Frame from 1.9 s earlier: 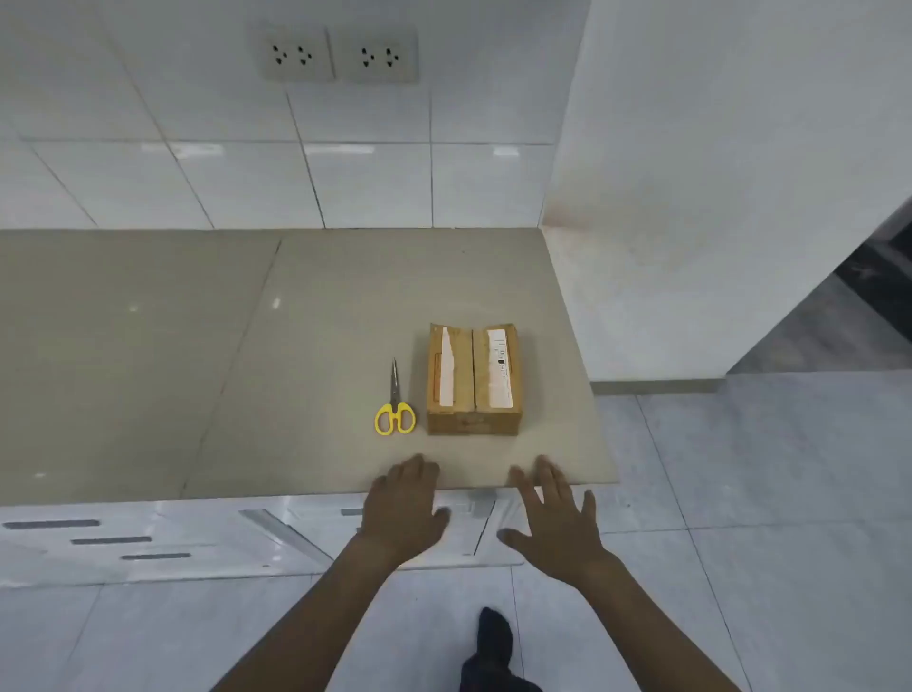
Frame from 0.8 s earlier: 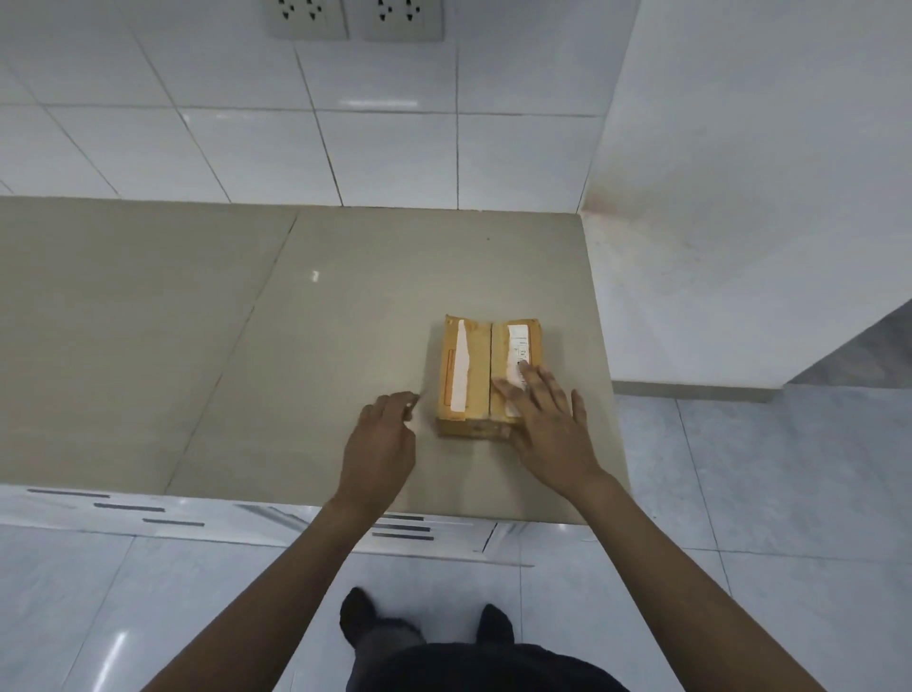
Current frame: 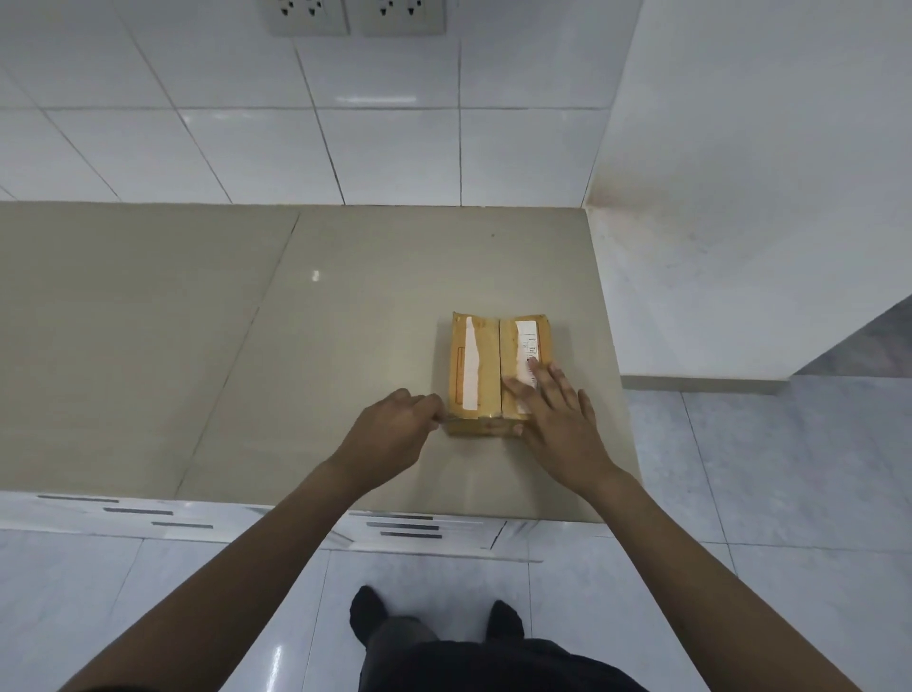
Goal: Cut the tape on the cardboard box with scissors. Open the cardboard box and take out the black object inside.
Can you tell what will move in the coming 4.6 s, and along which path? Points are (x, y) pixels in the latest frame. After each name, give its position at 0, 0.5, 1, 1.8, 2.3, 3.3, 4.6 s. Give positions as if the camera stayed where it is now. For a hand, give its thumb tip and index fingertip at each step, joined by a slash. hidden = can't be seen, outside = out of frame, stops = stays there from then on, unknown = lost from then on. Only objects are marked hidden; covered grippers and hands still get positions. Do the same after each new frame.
yellow-handled scissors: (439, 419) (443, 423) (401, 407) (386, 438) stops
brown cardboard box: (500, 374) (498, 374) (492, 372) (506, 409) (503, 415) (488, 399) (502, 405)
clear tape strip: (500, 368) (500, 368) (500, 368) (532, 381) (618, 329) hidden hidden
left hand: (429, 421)/(437, 419) (427, 423)/(439, 422) (380, 423)/(390, 411) (496, 404)/(460, 352) (542, 443)/(507, 367) (534, 446)/(486, 380) (432, 400)/(433, 398)
right hand: (517, 422)/(510, 374) (518, 422)/(509, 375) (496, 426)/(497, 396) (547, 375)/(543, 382) (644, 340)/(639, 338) (567, 461)/(574, 434) (542, 392)/(536, 406)

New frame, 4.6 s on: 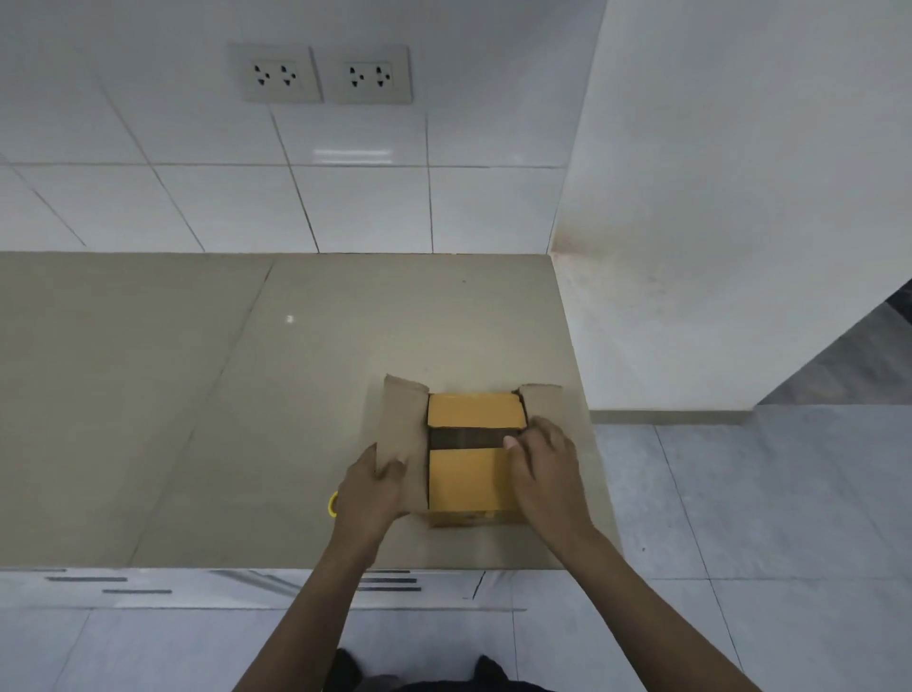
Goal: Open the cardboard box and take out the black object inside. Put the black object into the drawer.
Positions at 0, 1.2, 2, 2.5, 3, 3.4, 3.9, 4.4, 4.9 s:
yellow-handled scissors: (333, 504) (333, 504) (333, 504) (343, 491) (361, 473) stops
brown cardboard box: (475, 452) (484, 452) (496, 422) (487, 415) stops
black rectangular object: hidden (478, 401) (478, 401) (358, 498) (310, 533) (311, 530) (249, 671) (352, 608) hidden
white drawer: (392, 575) (392, 575) (392, 575) (392, 575) (392, 575) (362, 570) (348, 607) (337, 640) (347, 583)
left hand: (405, 450)/(406, 447) (470, 523)/(423, 417) (472, 479)/(438, 384) (344, 497)/(341, 477) (292, 600)/(323, 610) (310, 565)/(359, 563) (307, 642)/(351, 648) (264, 667)/(328, 671) (286, 596)/(343, 595)
right hand: (512, 439)/(508, 452) (492, 419)/(497, 379) (502, 418)/(518, 391) (389, 507)/(401, 465) (343, 538)/(362, 500) (345, 532)/(367, 498) (325, 639)/(322, 597) (388, 615)/(397, 583) (348, 645)/(336, 627)

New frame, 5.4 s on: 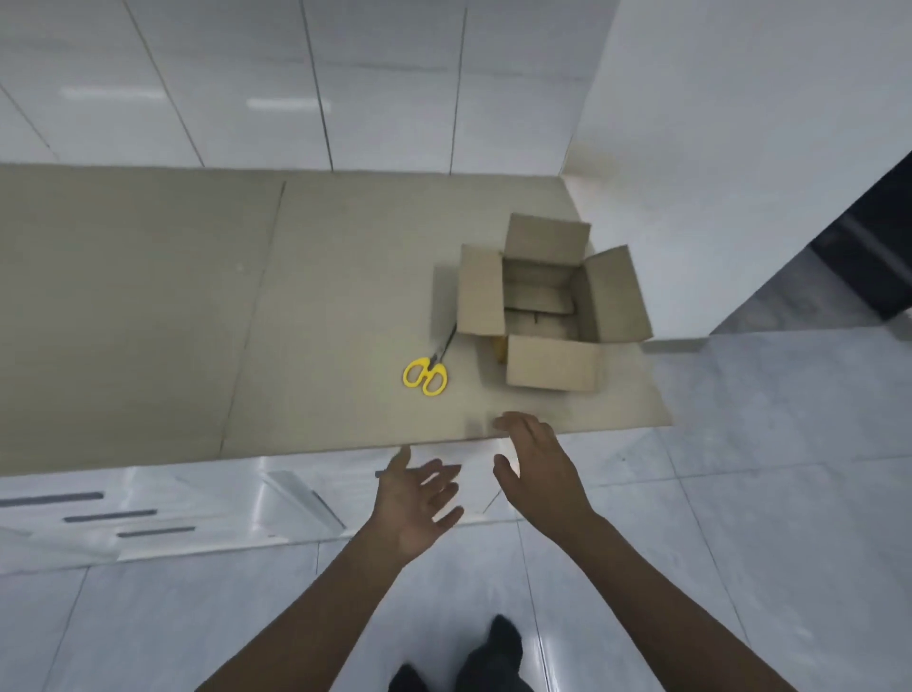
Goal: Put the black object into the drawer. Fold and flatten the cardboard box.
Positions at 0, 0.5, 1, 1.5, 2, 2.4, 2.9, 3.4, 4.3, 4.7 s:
yellow-handled scissors: (430, 367) (432, 367) (441, 348) (401, 322) (458, 295) (437, 358) (438, 354) (454, 348) (362, 366) (362, 366)
brown cardboard box: (547, 305) (546, 304) (545, 303) (494, 282) (479, 333) (475, 332) (477, 332) (477, 331) (478, 339) (485, 335)
clear tape strip: hidden hidden hidden (489, 242) (487, 298) (485, 302) (485, 302) (485, 302) (493, 300) (547, 257)
left hand: (419, 444)/(449, 465) (460, 403)/(447, 374) (435, 380)/(435, 382) (404, 326)/(405, 312) (444, 299)/(470, 284) (412, 360)/(436, 346) (430, 355)/(441, 352) (446, 347)/(453, 347) (455, 314)/(441, 286) (524, 323)/(467, 284)
right hand: (504, 454)/(495, 425) (527, 389)/(524, 351) (517, 320)/(509, 333) (568, 276)/(551, 264) (543, 336)/(558, 328) (496, 354)/(497, 288) (504, 355)/(497, 291) (496, 355)/(496, 291) (500, 321)/(499, 329) (571, 254)/(561, 252)

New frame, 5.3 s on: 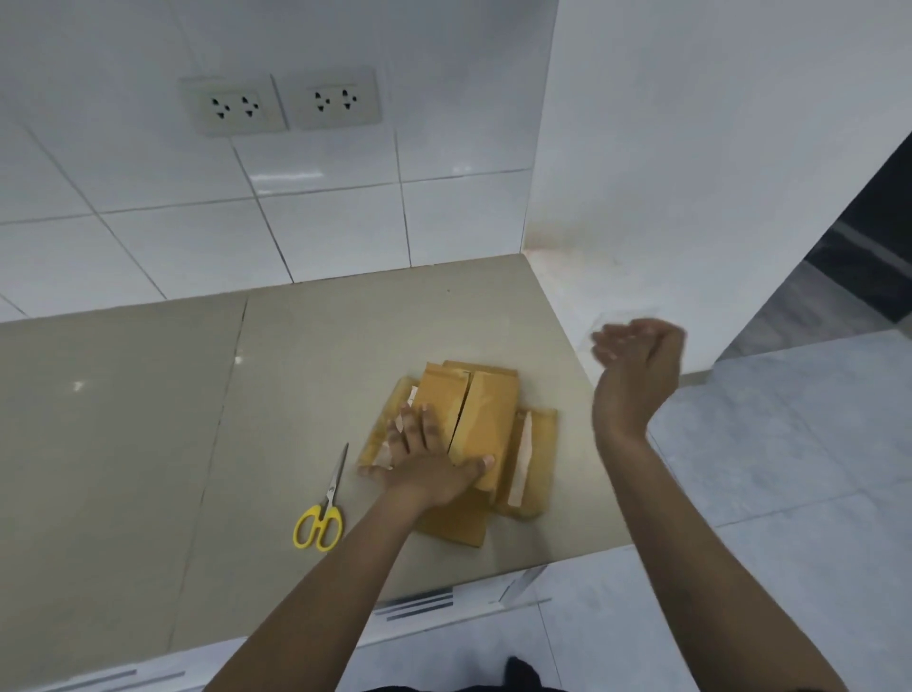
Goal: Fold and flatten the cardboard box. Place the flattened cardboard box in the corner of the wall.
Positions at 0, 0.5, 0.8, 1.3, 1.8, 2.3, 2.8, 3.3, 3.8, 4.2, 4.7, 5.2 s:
brown cardboard box: (463, 442) (462, 438) (462, 440) (459, 438) (442, 433) (442, 443) (442, 452) (443, 463) (450, 455) (447, 443) (444, 403) (437, 454)
clear tape strip: (610, 325) (680, 396) hidden hidden hidden hidden hidden hidden hidden hidden hidden hidden
left hand: (493, 460)/(426, 404) (492, 457)/(429, 400) (491, 458)/(428, 401) (475, 437)/(417, 398) (441, 438)/(391, 419) (363, 463)/(375, 459) (381, 425)/(359, 409) (433, 527)/(367, 422) (431, 508)/(371, 419) (383, 427)/(395, 416) (373, 437)/(405, 389) (424, 498)/(409, 431)
right hand: (646, 337)/(632, 328) (694, 414)/(679, 410) (597, 504)/(592, 507) (507, 487)/(522, 469) (444, 425)/(486, 395) (529, 397)/(537, 383) (474, 401)/(457, 430) (468, 422)/(454, 417) (462, 373)/(461, 360) (507, 368)/(486, 358) (540, 385)/(527, 372) (515, 428)/(493, 407)

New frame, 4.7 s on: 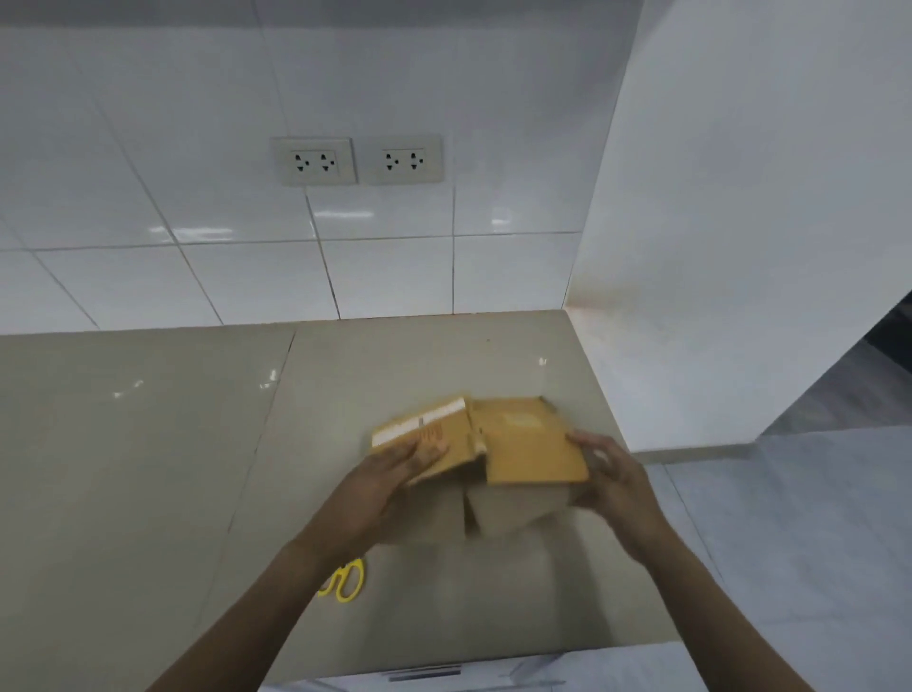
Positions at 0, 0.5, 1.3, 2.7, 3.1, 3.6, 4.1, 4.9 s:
brown cardboard box: (480, 462) (467, 513) (467, 513) (882, 568) outside (830, 476) (733, 473) (654, 491)
left hand: (406, 489)/(444, 445) (451, 560)/(440, 484) (385, 493)/(359, 486) (757, 503)/(743, 507) (817, 487)/(809, 490) (749, 446)/(744, 451) (679, 458)/(677, 463) (630, 491)/(623, 485)
right hand: (580, 454)/(568, 439) (549, 495)/(528, 469) (526, 481)/(555, 456) outside outside (894, 455)/(879, 445) (775, 455)/(769, 450) (676, 487)/(677, 479)

